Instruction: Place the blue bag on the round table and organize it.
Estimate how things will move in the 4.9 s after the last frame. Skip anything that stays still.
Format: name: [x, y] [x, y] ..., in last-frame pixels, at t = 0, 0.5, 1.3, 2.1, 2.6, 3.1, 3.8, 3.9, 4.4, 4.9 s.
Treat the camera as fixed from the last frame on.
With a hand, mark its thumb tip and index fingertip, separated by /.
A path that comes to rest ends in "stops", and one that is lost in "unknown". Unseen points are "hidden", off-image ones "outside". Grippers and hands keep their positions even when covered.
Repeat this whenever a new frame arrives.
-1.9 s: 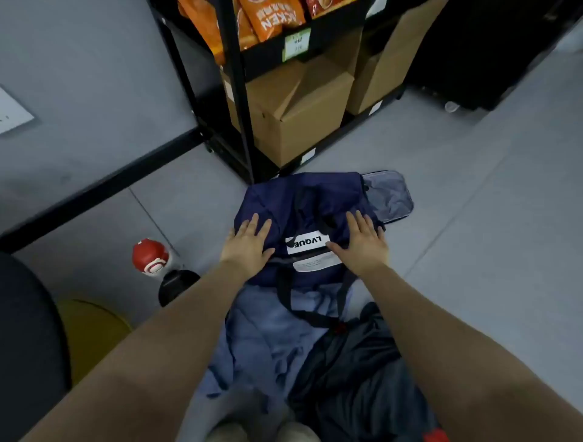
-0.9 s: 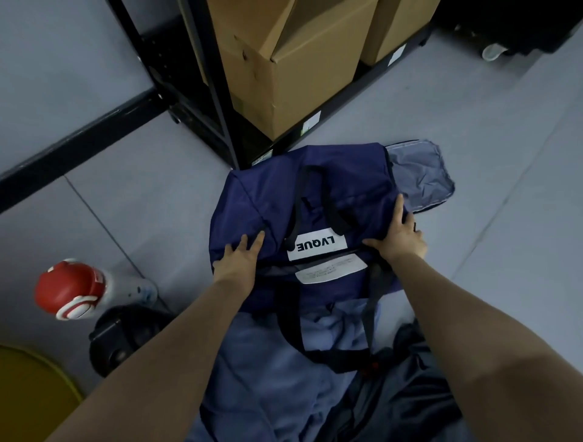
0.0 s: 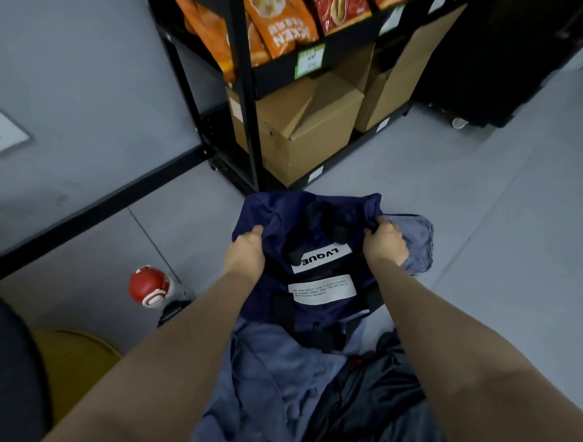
navy blue duffel bag: [314, 255] [296, 261] hidden hidden hidden hidden hidden hidden outside outside
left hand: [253, 241]/[257, 235] [177, 222]/[191, 223] unknown
right hand: [372, 230]/[375, 222] [387, 206]/[392, 193] outside unknown

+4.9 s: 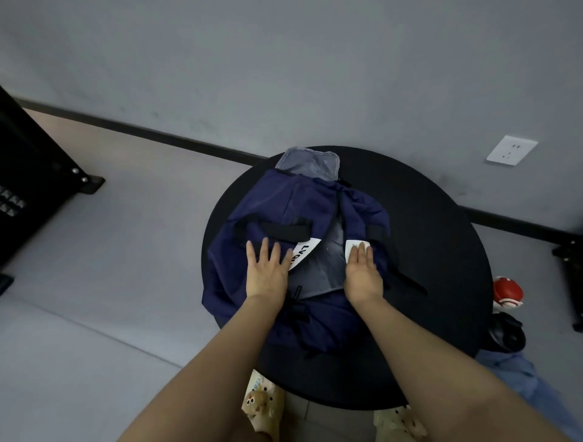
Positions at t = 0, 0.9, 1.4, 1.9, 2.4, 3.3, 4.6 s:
navy blue duffel bag: [299, 255] [303, 249] [300, 254] [299, 260] [292, 260] [269, 250] [269, 228]
left hand: [277, 280]/[288, 242] [239, 259]/[229, 243] [252, 260]/[250, 236] [256, 267]/[253, 246] [329, 265]/[328, 250] [272, 246]/[266, 242] [267, 239]/[249, 216]
right hand: [360, 273]/[360, 242] [280, 234]/[275, 229] [262, 241]/[274, 217] [268, 247]/[272, 227] [345, 247]/[351, 223] [297, 254]/[301, 225] [281, 230]/[282, 207]

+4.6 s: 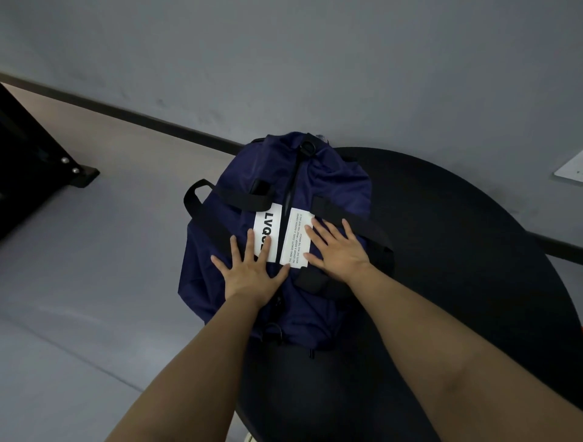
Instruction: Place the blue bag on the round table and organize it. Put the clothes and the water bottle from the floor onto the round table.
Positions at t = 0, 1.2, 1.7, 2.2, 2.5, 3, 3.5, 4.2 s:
navy blue duffel bag: [281, 237] [274, 236] [261, 217] [261, 217] [261, 217] [261, 217] [261, 217] hidden
left hand: [289, 264]/[266, 232] [282, 268]/[263, 235] [361, 284]/[343, 227] outside outside outside outside outside
right hand: [305, 251]/[307, 221] [306, 254]/[300, 232] [395, 284]/[392, 238] outside outside outside outside outside

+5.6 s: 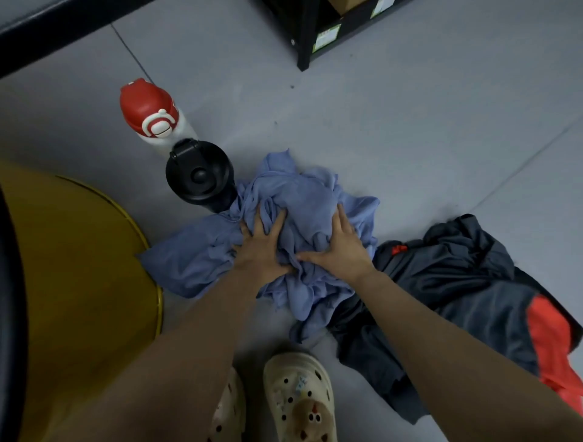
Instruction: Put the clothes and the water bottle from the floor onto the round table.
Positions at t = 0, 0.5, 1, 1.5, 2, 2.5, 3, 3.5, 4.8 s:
light blue garment: [291, 232] [287, 232] [284, 235] [285, 236] [286, 223] [282, 188] [124, 86] outside outside
left hand: [302, 260]/[282, 206] [291, 264]/[272, 204] [295, 276]/[287, 216] [278, 270]/[279, 218] [255, 250]/[271, 205] [206, 269]/[244, 166] unknown
right hand: [293, 253]/[327, 199] [300, 265]/[296, 221] [288, 281]/[294, 215] [302, 261]/[295, 216] [301, 253]/[291, 207] [303, 268]/[283, 172] unknown

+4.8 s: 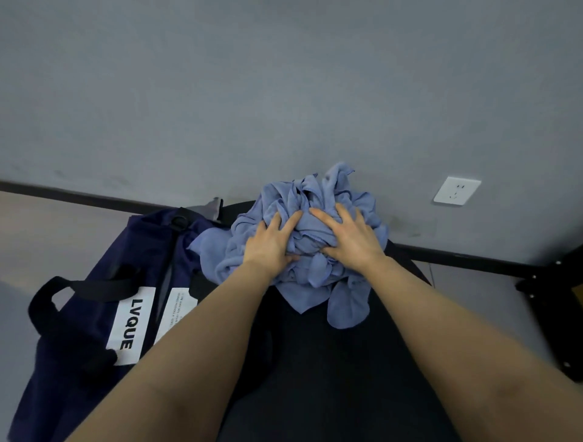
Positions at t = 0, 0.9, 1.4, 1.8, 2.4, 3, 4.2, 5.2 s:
left hand: [300, 253]/[298, 207] [323, 281]/[315, 233] [420, 345]/[411, 265] outside unknown
right hand: [321, 244]/[313, 205] [331, 277]/[342, 234] [433, 348]/[464, 275] outside unknown

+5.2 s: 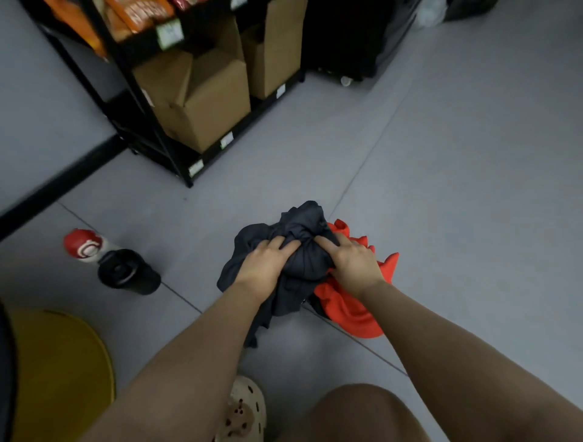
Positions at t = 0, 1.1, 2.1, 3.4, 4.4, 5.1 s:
dark grey and red jacket: [305, 269] outside outside outside outside outside

